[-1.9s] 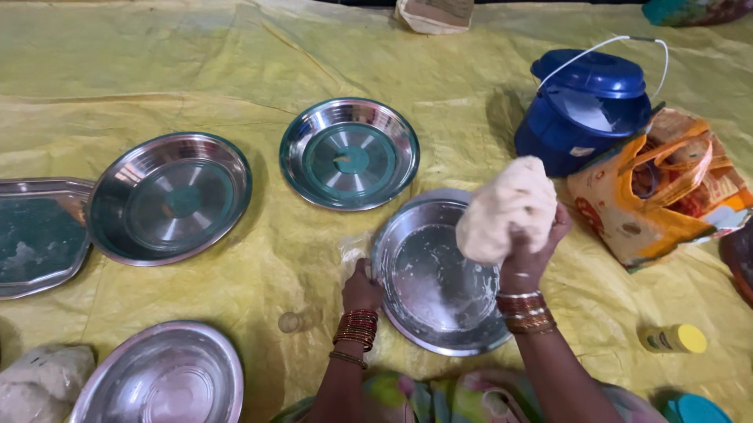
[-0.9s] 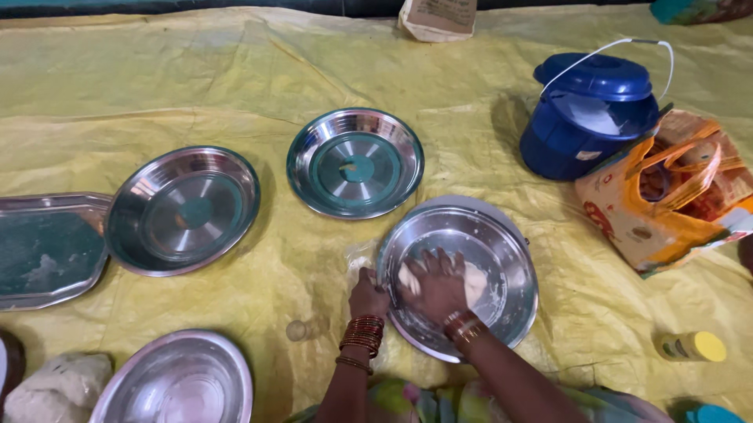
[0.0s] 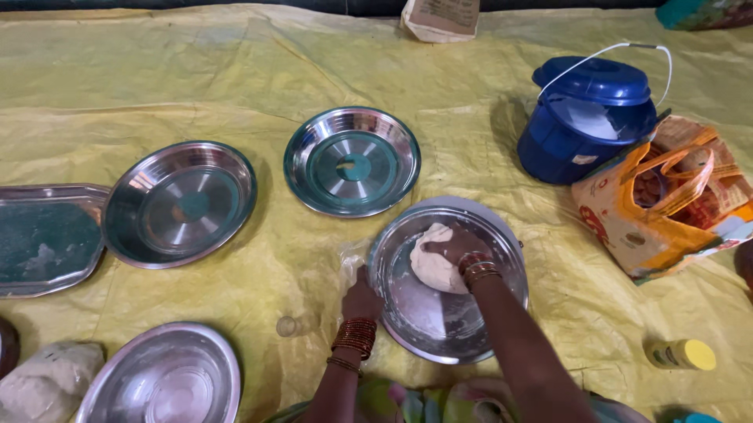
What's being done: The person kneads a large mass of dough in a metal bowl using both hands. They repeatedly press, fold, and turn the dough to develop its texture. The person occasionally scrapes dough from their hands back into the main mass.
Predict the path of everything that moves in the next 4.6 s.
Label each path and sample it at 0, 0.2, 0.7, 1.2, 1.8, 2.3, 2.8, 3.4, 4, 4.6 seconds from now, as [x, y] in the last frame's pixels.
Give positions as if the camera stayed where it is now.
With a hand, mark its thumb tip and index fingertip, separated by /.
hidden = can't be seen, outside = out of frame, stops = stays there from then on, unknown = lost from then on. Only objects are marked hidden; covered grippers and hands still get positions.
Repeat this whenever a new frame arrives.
large lump of dough: [440, 261] [440, 265] [451, 272] [460, 271] [429, 269] [463, 251] [501, 234] [462, 275] [452, 257] [452, 296]
right hand: [421, 248]/[450, 218] [411, 256]/[442, 226] [449, 264]/[474, 244] [438, 300]/[439, 286] [414, 299]/[422, 242] [466, 228]/[480, 229] [508, 243]/[528, 241] [496, 274]/[511, 257] [432, 220]/[447, 214] [434, 332]/[449, 281]

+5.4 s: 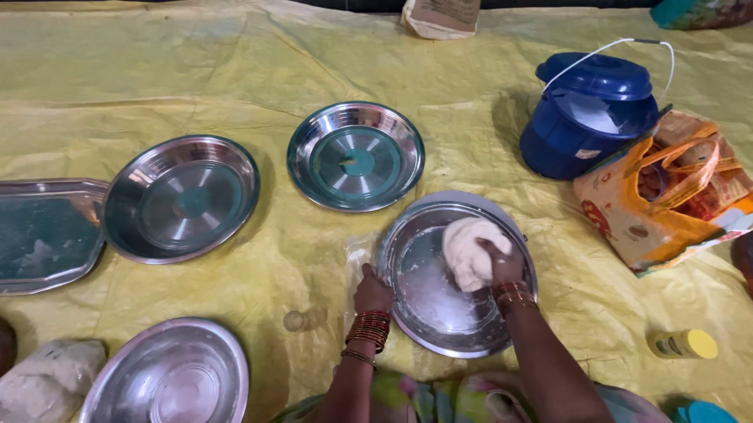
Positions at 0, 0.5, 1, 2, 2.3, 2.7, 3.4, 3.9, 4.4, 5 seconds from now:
large lump of dough: [474, 251] [487, 252] [460, 275] [462, 268] [452, 250] [504, 266] [453, 275] [448, 285] [439, 253] [447, 279]
right hand: [478, 240]/[486, 235] [488, 290]/[482, 247] [448, 247]/[463, 214] [422, 278]/[436, 235] [445, 225]/[459, 210] [551, 247]/[522, 233] [437, 267]/[457, 220] [426, 322]/[427, 277] [422, 222]/[433, 214] [458, 285]/[451, 270]

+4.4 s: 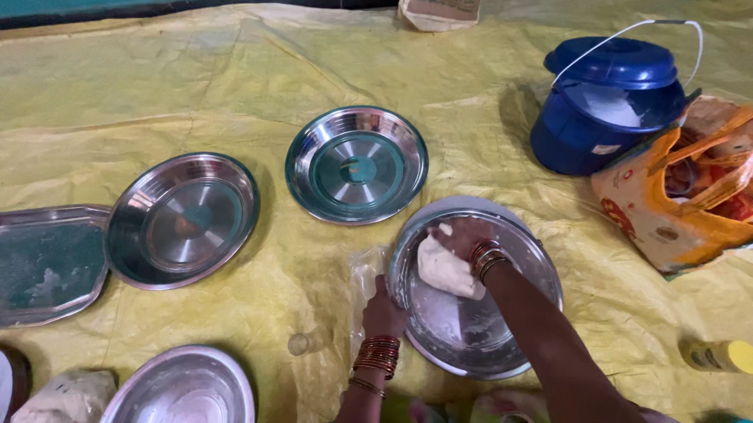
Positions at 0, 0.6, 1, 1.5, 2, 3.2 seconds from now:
large lump of dough: [449, 264] [457, 297] [453, 314] [463, 276] [492, 289] [460, 260]
flour-smeared steel bowl: [475, 293] [477, 297] [484, 306] [485, 307] [488, 311] [478, 291]
right hand: [430, 232]/[442, 222] [470, 304]/[462, 287] [454, 339]/[436, 279] [459, 252]/[470, 238] [514, 270]/[526, 255] [450, 250]/[469, 230]

